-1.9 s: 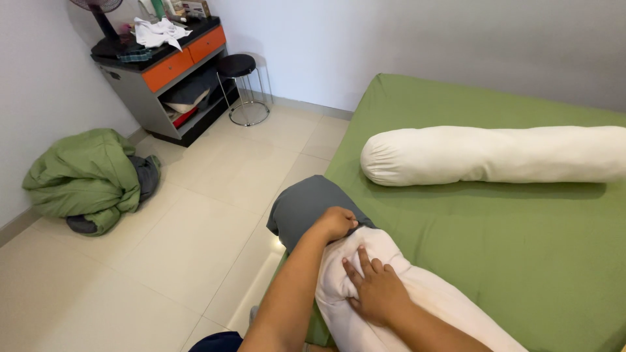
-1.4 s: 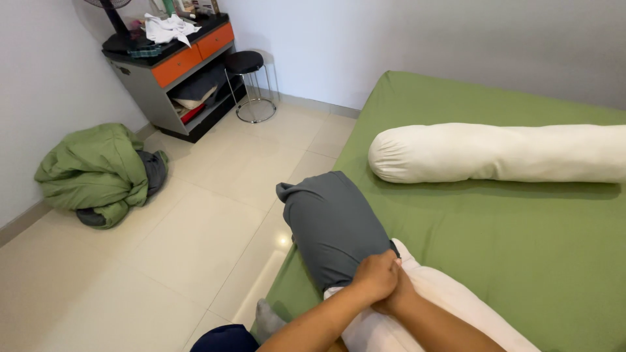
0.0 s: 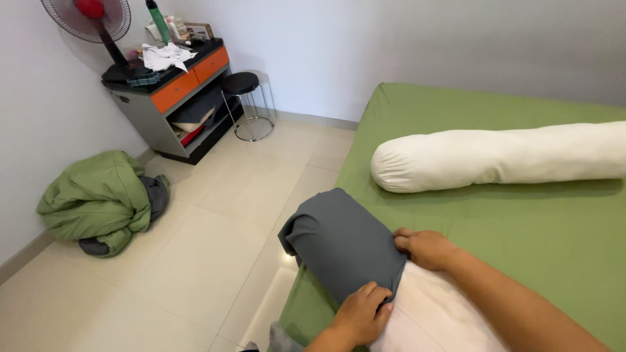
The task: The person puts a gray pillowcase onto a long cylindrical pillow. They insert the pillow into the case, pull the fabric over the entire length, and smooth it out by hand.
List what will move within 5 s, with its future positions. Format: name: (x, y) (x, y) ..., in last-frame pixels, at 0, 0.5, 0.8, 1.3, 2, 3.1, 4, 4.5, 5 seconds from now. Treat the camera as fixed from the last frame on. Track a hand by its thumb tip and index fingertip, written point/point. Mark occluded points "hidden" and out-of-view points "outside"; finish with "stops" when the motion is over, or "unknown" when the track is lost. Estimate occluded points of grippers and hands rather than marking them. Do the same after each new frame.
gray pillowcase: (342, 242) (360, 249) (420, 290) (388, 319) (397, 298) (388, 318) (410, 288) (407, 253) (409, 259)
pale pink bolster pillow: (406, 293) (417, 294) (493, 331) outside (437, 332) (434, 350) (484, 328) (487, 307) (490, 311)
left hand: (389, 306)/(387, 295) (356, 277)/(328, 262) (408, 346)/(375, 301) (347, 259)/(344, 255) (342, 290)/(338, 274) (347, 327)/(346, 323) (369, 267)/(365, 267) (416, 280)/(408, 281) (388, 281)/(385, 281)
right hand: (410, 257)/(400, 250) (450, 268)/(449, 254) (504, 252)/(517, 243) (377, 308)/(379, 266) (411, 249)/(406, 251) (379, 296)/(379, 292) (428, 315)/(421, 265) (436, 257)/(439, 221) (425, 266)/(431, 226)

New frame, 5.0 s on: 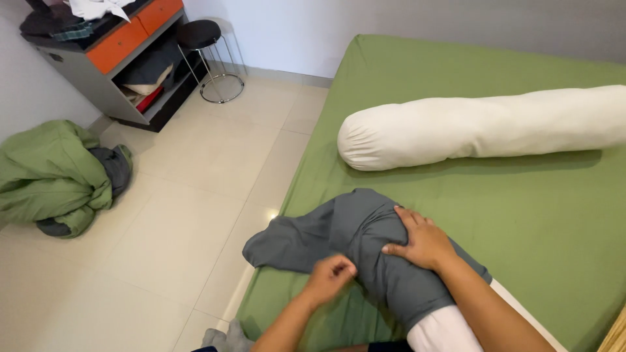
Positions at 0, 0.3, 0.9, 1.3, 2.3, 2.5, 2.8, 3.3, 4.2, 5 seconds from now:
gray pillowcase: (372, 244) (380, 271) (347, 263) (356, 275) (369, 266) (360, 230) (309, 239) (304, 242) (334, 251) (345, 254)
pale pink bolster pillow: (450, 298) (444, 322) (417, 336) (438, 343) (454, 321) (421, 300) (367, 323) (363, 327) (373, 328) (407, 330)
left hand: (350, 267)/(348, 266) (352, 223)/(333, 219) (289, 167)/(278, 175) (296, 182)/(285, 194) (269, 187)/(273, 183) (297, 196)/(287, 175) (359, 281)/(347, 249) (372, 272)/(369, 274) (326, 254)/(323, 245) (416, 325)/(409, 322)
right hand: (387, 253)/(397, 209) (447, 350)/(408, 288) outside outside (499, 277)/(516, 292) (448, 310)/(482, 302) outside/(357, 346) (376, 287)/(378, 256) (388, 308)/(385, 289) (439, 285)/(424, 262)

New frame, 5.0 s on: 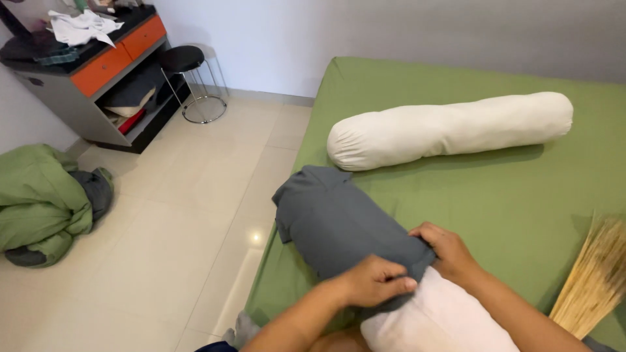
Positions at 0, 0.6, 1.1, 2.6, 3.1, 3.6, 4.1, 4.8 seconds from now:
gray pillowcase: (342, 230) (335, 252) (358, 179) (332, 224) (331, 220) (346, 239) (330, 226) (332, 226)
pale pink bolster pillow: (401, 288) (392, 286) (385, 241) (373, 270) (374, 268) (382, 280) (369, 273) (379, 275)
left hand: (409, 281)/(402, 281) (310, 257)/(279, 235) (345, 244)/(325, 215) (317, 209)/(322, 202) (320, 198)/(319, 190) (325, 202)/(323, 194) (298, 243)/(294, 236) (310, 235)/(313, 227)
right hand: (424, 248)/(411, 230) (418, 257)/(413, 243) (397, 237)/(392, 220) (361, 222)/(353, 205) (373, 277)/(352, 250) (390, 306)/(409, 301) (346, 294)/(333, 250) (354, 308)/(346, 280)

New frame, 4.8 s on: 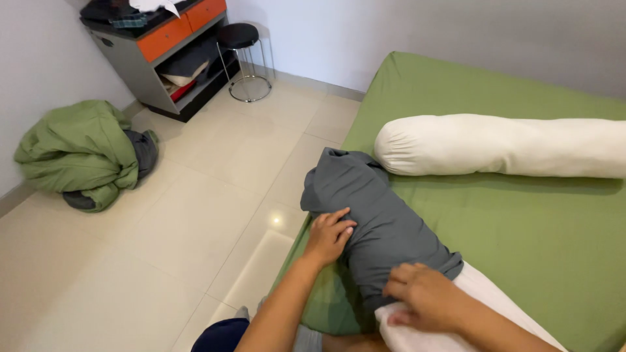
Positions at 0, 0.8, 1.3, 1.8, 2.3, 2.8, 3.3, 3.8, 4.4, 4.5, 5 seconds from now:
gray pillowcase: (377, 225) (360, 247) (365, 253) (395, 225) (361, 196) (362, 198) (370, 211) (380, 216) (380, 237) (379, 239) (385, 243)
pale pink bolster pillow: (421, 284) (412, 305) (418, 312) (445, 281) (414, 255) (411, 259) (418, 275) (430, 286) (424, 289) stops
left hand: (351, 230)/(354, 222) (327, 225)/(325, 213) (322, 234)/(320, 222) (392, 298)/(365, 244) (378, 265)/(375, 240) (398, 244)/(400, 234) (424, 280)/(416, 272) (401, 286)/(402, 268) (396, 330)/(399, 317) (373, 295)/(372, 283) (362, 261)/(353, 276)
right hand: (393, 312)/(386, 282) (438, 284)/(423, 273) (458, 274)/(453, 270) (482, 287)/(483, 253) (395, 295)/(385, 283) (412, 305)/(413, 266) (446, 256)/(442, 242) (431, 294)/(439, 289) (454, 296)/(442, 280) (454, 277)/(446, 263) (456, 263)/(450, 259)

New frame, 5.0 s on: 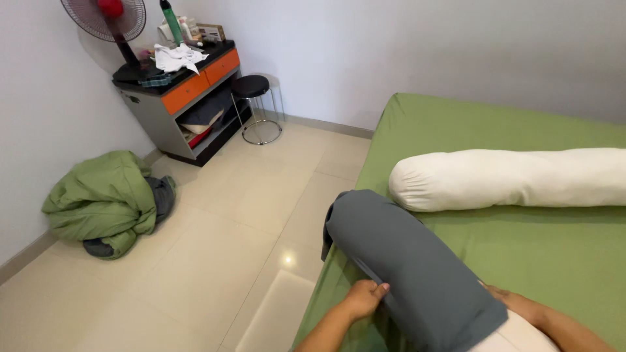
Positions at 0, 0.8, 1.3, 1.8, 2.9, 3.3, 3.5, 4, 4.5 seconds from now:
gray pillowcase: (411, 266) (422, 300) (416, 292) (408, 272) (397, 266) (393, 273) (400, 279) (467, 267) (414, 292)
pale pink bolster pillow: (455, 313) (473, 343) (454, 321) (437, 301) (425, 291) (427, 297) (434, 306) (510, 312) (461, 342)
left hand: (389, 285)/(381, 301) (365, 249)/(358, 244) (393, 271)/(391, 270) (357, 251)/(356, 246) (365, 268)/(366, 263) (366, 311)/(363, 308) (365, 305)/(359, 299) (417, 296)/(395, 257) (357, 262)/(354, 255)
right hand: (486, 285)/(479, 282) (427, 300)/(419, 270) (409, 254)/(397, 243) (417, 235)/(419, 238) (414, 249)/(418, 252) (402, 261)/(409, 252) (416, 251)/(419, 242) (483, 257)/(493, 213) (405, 302)/(406, 252)

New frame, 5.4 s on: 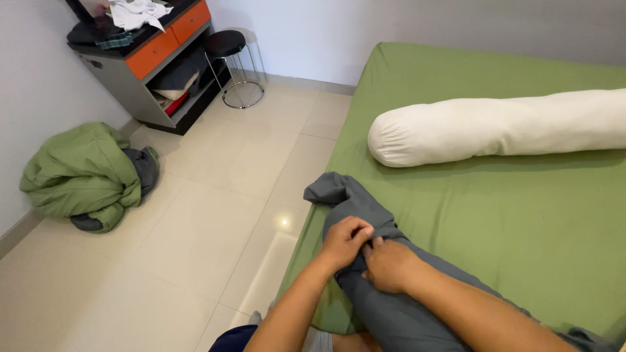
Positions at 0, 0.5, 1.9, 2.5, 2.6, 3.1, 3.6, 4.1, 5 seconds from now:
gray pillowcase: (391, 274) (388, 263) (388, 263) (424, 247) (439, 230) (371, 246) (361, 252) (362, 257) (380, 250)
pale pink bolster pillow: (430, 313) (419, 305) (420, 300) (465, 290) (479, 279) (408, 287) (393, 288) (402, 292) (424, 295)
left hand: (370, 233)/(366, 231) (370, 259)/(367, 256) (346, 276)/(343, 275) (389, 290)/(361, 227) (394, 271)/(369, 215) (333, 239)/(329, 220) (358, 206)/(346, 189) (395, 226)/(388, 227) (345, 226)/(342, 228)
right hand: (369, 275)/(369, 252) (390, 228)/(385, 208) (386, 234)/(390, 219) (458, 237)/(471, 225) (452, 232)/(472, 202) (343, 277)/(342, 245) (374, 271)/(377, 227) (375, 272)/(375, 246) (389, 272)/(398, 227)

